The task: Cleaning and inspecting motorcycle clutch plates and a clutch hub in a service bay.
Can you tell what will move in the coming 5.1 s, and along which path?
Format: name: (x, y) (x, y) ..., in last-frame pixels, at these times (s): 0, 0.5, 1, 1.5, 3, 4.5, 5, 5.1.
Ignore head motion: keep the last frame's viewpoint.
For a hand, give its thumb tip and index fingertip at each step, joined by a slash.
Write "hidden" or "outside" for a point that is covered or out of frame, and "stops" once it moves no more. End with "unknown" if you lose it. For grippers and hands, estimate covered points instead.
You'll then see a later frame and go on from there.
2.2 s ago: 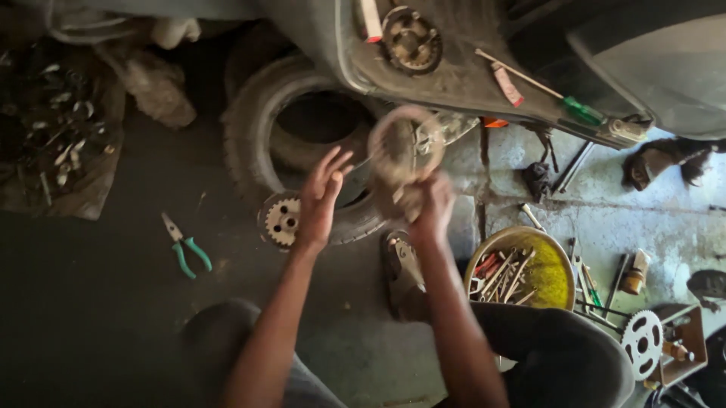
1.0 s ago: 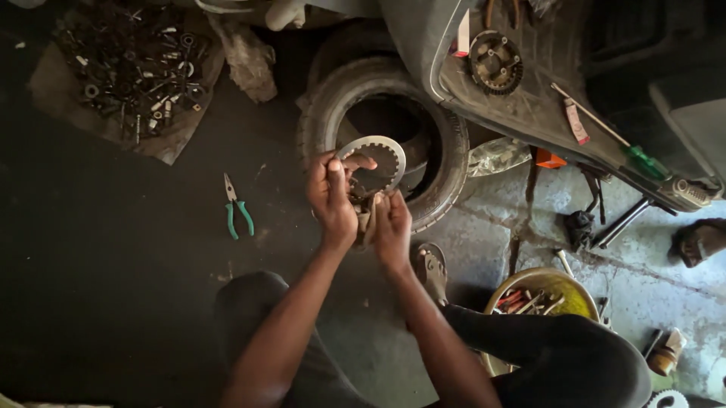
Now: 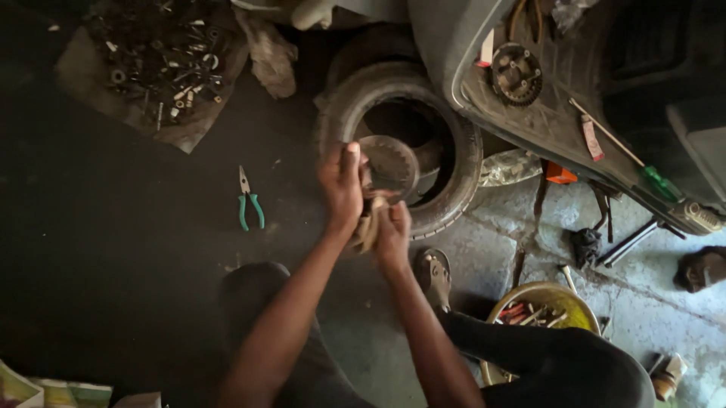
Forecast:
steel clutch plate with inner teeth: (386, 169) (491, 123) (408, 177) (413, 172) (381, 189) (396, 195) stops
brown cloth rag: (368, 224) (428, 164) (403, 173) (403, 169) (380, 177) (397, 196) stops
left hand: (352, 149)/(360, 166) (392, 166)/(395, 164) (381, 150)/(402, 148) (394, 150)/(405, 151) (384, 176)/(379, 173) (380, 168)/(393, 164) (377, 162)/(376, 167) (380, 164)/(379, 167)
right hand: (376, 203)/(372, 191) (490, 150)/(489, 133) (433, 159)/(427, 160) (431, 151)/(425, 159) (387, 187)/(382, 185) (450, 175)/(415, 158) (426, 181)/(394, 170) (429, 188)/(391, 176)

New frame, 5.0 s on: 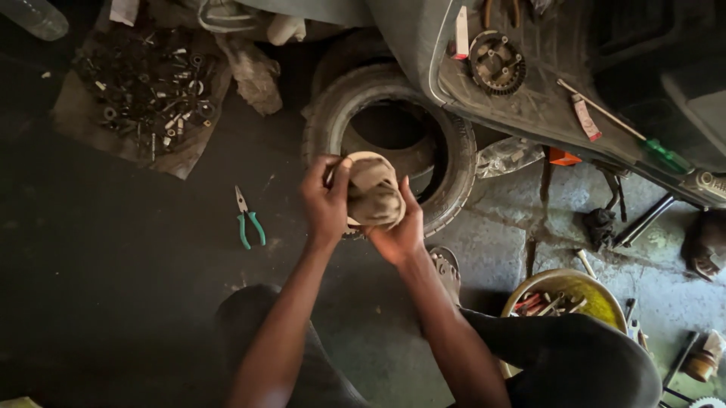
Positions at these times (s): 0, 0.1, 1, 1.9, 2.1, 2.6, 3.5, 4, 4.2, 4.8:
steel clutch plate with inner teeth: (366, 187) (367, 190) (327, 165) (339, 178) (334, 174) (344, 186) (353, 214) stops
brown cloth rag: (374, 194) (375, 195) (379, 207) (348, 149) (360, 161) (378, 297) (375, 272) (372, 268) (372, 267) (377, 264)
left hand: (345, 162)/(346, 166) (349, 163)/(350, 166) (291, 148)/(295, 156) (305, 169)/(329, 137) (303, 165)/(321, 134) (309, 169)/(331, 149) (331, 204)/(336, 187) (327, 203)/(330, 189) (328, 199)/(332, 188) (329, 196)/(331, 188)
right hand: (404, 175)/(369, 167) (405, 182)/(365, 173) (386, 192)/(391, 184) (342, 124)/(347, 110) (374, 146)/(379, 140) (355, 282)/(348, 250) (377, 227)/(373, 232) (375, 228)/(370, 230) (376, 227)/(371, 231) (374, 225)/(376, 225)

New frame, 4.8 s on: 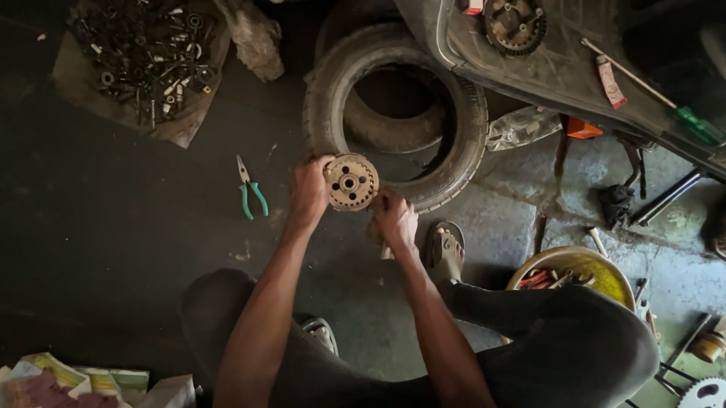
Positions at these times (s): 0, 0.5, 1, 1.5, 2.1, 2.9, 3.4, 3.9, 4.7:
brown cloth rag: (379, 236) (385, 232) (383, 235) (384, 235) (388, 229) stops
right hand: (376, 195)/(378, 195) (387, 190)/(383, 191) (381, 194)/(377, 196) (381, 193)/(378, 194) (387, 187)/(385, 190) (388, 186)/(386, 193) (381, 189)/(383, 192) (387, 180)/(394, 175) (383, 191)/(389, 177)

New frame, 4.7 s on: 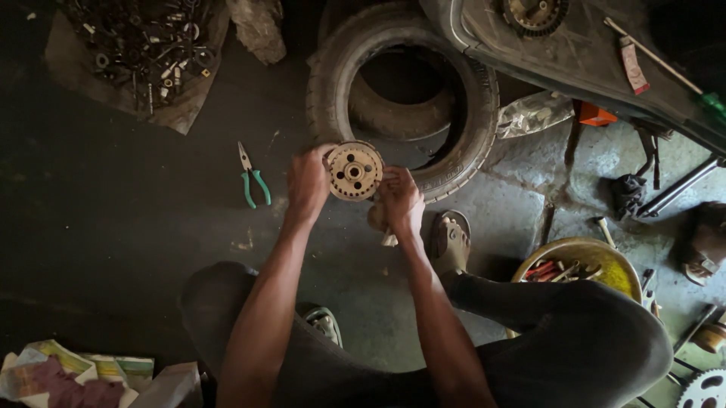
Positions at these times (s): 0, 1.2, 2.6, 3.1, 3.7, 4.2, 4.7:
steel clutch plate with inner teeth: (354, 171) (358, 168) (361, 168) (359, 168) (358, 170) (327, 175) (327, 175)
brown cloth rag: (381, 221) (382, 218) (387, 214) (385, 213) (383, 213) (441, 162) (493, 76)
dark friction clutch plate with outer tabs: (534, 10) (534, 10) (534, 10) (534, 10) (534, 10) (534, 10) outside
left hand: (322, 156)/(332, 143) (328, 157)/(332, 145) (334, 160)/(326, 148) (332, 159)/(325, 159) (331, 162)/(325, 161) (325, 142)/(319, 135) (326, 132)/(320, 127)
right hand: (380, 184)/(387, 169) (380, 187)/(390, 159) (389, 179)/(395, 157) (387, 175)/(392, 161) (385, 174)/(389, 166) (452, 120)/(457, 114) (504, 40)/(509, 31)

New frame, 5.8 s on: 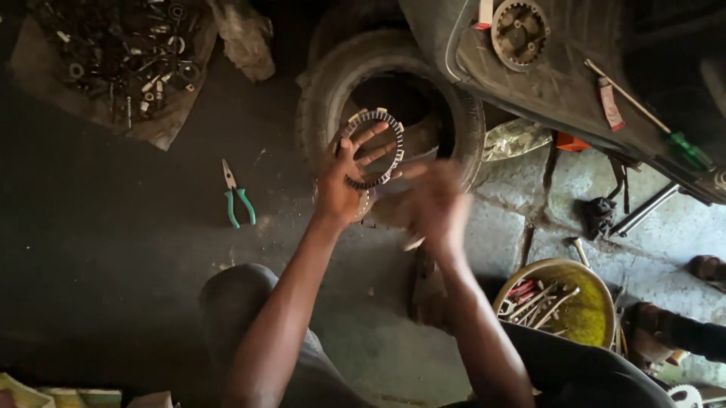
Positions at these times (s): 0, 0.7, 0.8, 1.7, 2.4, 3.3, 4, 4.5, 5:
brown cloth rag: (403, 213) (411, 152) (415, 163) (425, 152) (457, 234) (414, 185) (555, 72) stops
dark friction clutch plate with outer tabs: (370, 148) (387, 158) (386, 159) (361, 153) (383, 180) (360, 191) (322, 170) (324, 162) (337, 160)
small red and white tube: (610, 104) (610, 104) (610, 104) (610, 104) (610, 104) (610, 104) hidden hidden (552, 159)
left hand: (343, 138)/(364, 113) (368, 153)/(385, 129) (363, 150)/(379, 125) (327, 148)/(351, 115) (362, 174)/(368, 123) (352, 177)/(361, 166) (297, 161)/(299, 149) (306, 159)/(309, 149) (324, 159)/(327, 140)
right hand: (422, 175)/(416, 168) (420, 154)/(427, 145) (438, 156)/(446, 151) (462, 124)/(463, 124) (436, 175)/(432, 176) (399, 157)/(405, 148) (583, 67)/(601, 58) (564, 113)/(578, 115) (550, 153)/(549, 134)

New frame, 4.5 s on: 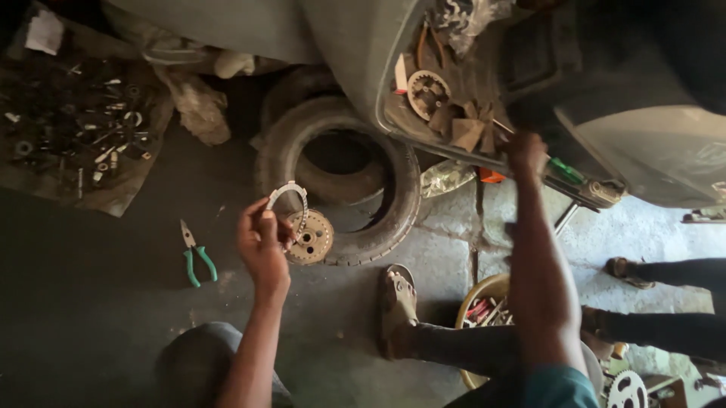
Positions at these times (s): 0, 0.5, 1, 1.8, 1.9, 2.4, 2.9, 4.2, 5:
dark friction clutch plate with outer tabs: (286, 213) (299, 209) (381, 218) (364, 201) (356, 200) (378, 206) (406, 182) (436, 168) (428, 178)
small red and white tube: hidden (475, 187) (389, 236) (383, 228) (379, 233) (362, 261) (432, 246) (516, 158) (469, 166)
left hand: (269, 212)/(271, 203) (286, 210)/(287, 193) (403, 241)/(402, 227) (392, 237)/(393, 223) (395, 239)/(394, 220) (402, 242)/(399, 229) (424, 222)/(409, 209) (450, 173)/(442, 161) (429, 172)/(426, 181)
right hand: (502, 141)/(514, 141) (488, 179)/(484, 163) (423, 249)/(418, 235) (409, 243)/(417, 221) (410, 244)/(414, 224) (414, 242)/(423, 219) (431, 229)/(426, 197) (444, 183)/(462, 164) (431, 197)/(445, 177)

